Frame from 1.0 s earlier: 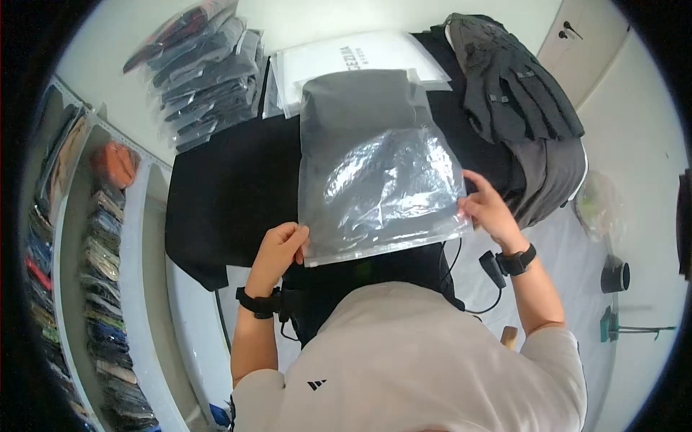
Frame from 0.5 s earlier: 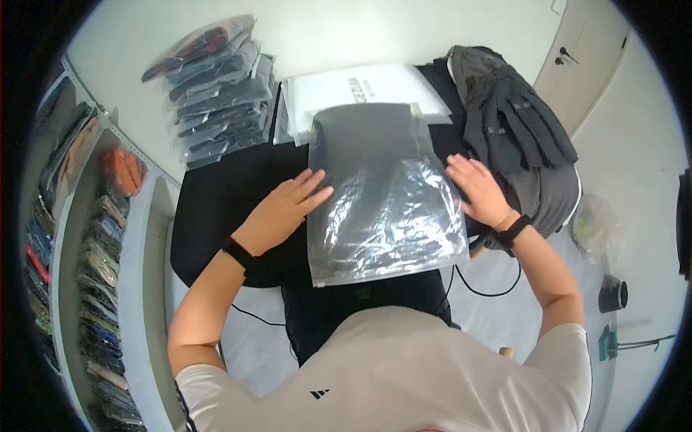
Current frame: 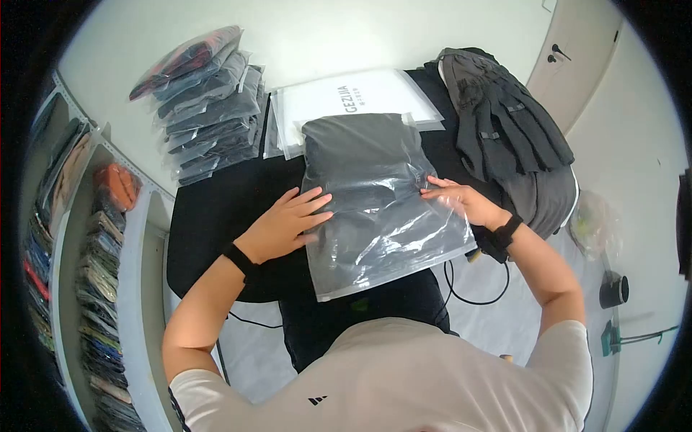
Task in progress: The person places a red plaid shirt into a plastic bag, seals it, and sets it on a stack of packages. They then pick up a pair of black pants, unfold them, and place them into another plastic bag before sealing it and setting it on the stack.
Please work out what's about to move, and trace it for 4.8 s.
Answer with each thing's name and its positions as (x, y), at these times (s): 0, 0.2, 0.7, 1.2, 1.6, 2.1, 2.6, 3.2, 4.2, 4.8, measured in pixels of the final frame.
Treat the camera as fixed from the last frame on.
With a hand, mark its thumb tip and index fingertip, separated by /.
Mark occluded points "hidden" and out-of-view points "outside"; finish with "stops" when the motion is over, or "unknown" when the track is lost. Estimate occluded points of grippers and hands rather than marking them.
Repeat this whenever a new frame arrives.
clear zip bag containing dark gray garment: (378, 198) (375, 195) (370, 180) (365, 171) (359, 170) (358, 172) (354, 172) (357, 177) (359, 159) (365, 160)
left hand: (314, 231)/(327, 218) (309, 225)/(317, 221) (297, 195)/(308, 220) (352, 195)/(347, 152) (354, 206)/(360, 164) (356, 203)/(358, 168) (285, 150)/(290, 147) (286, 157)/(289, 164) (277, 169)/(275, 153) (307, 201)/(316, 169)
right hand: (440, 205)/(425, 198) (445, 198)/(431, 199) (461, 167)/(453, 175) (372, 183)/(368, 159) (381, 184)/(371, 159) (381, 185)/(370, 162) (377, 171)/(365, 153) (290, 155)/(293, 152) (442, 175)/(428, 148) (435, 187)/(431, 153)

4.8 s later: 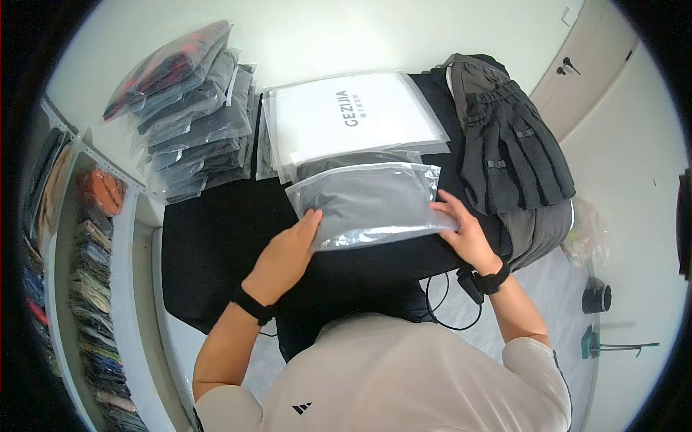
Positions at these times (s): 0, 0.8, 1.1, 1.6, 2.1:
clear zip bag containing dark gray garment: (370, 202) (351, 198) (351, 217) (353, 217) (299, 161)
left hand: (309, 245)/(318, 213) (305, 235)/(303, 223) (297, 227)/(297, 239) (317, 222)/(328, 216) (233, 200)/(246, 165)
right hand: (440, 231)/(439, 194) (411, 220)/(408, 204) (416, 208)/(412, 215) (423, 232)/(423, 206) (465, 197)/(445, 183)

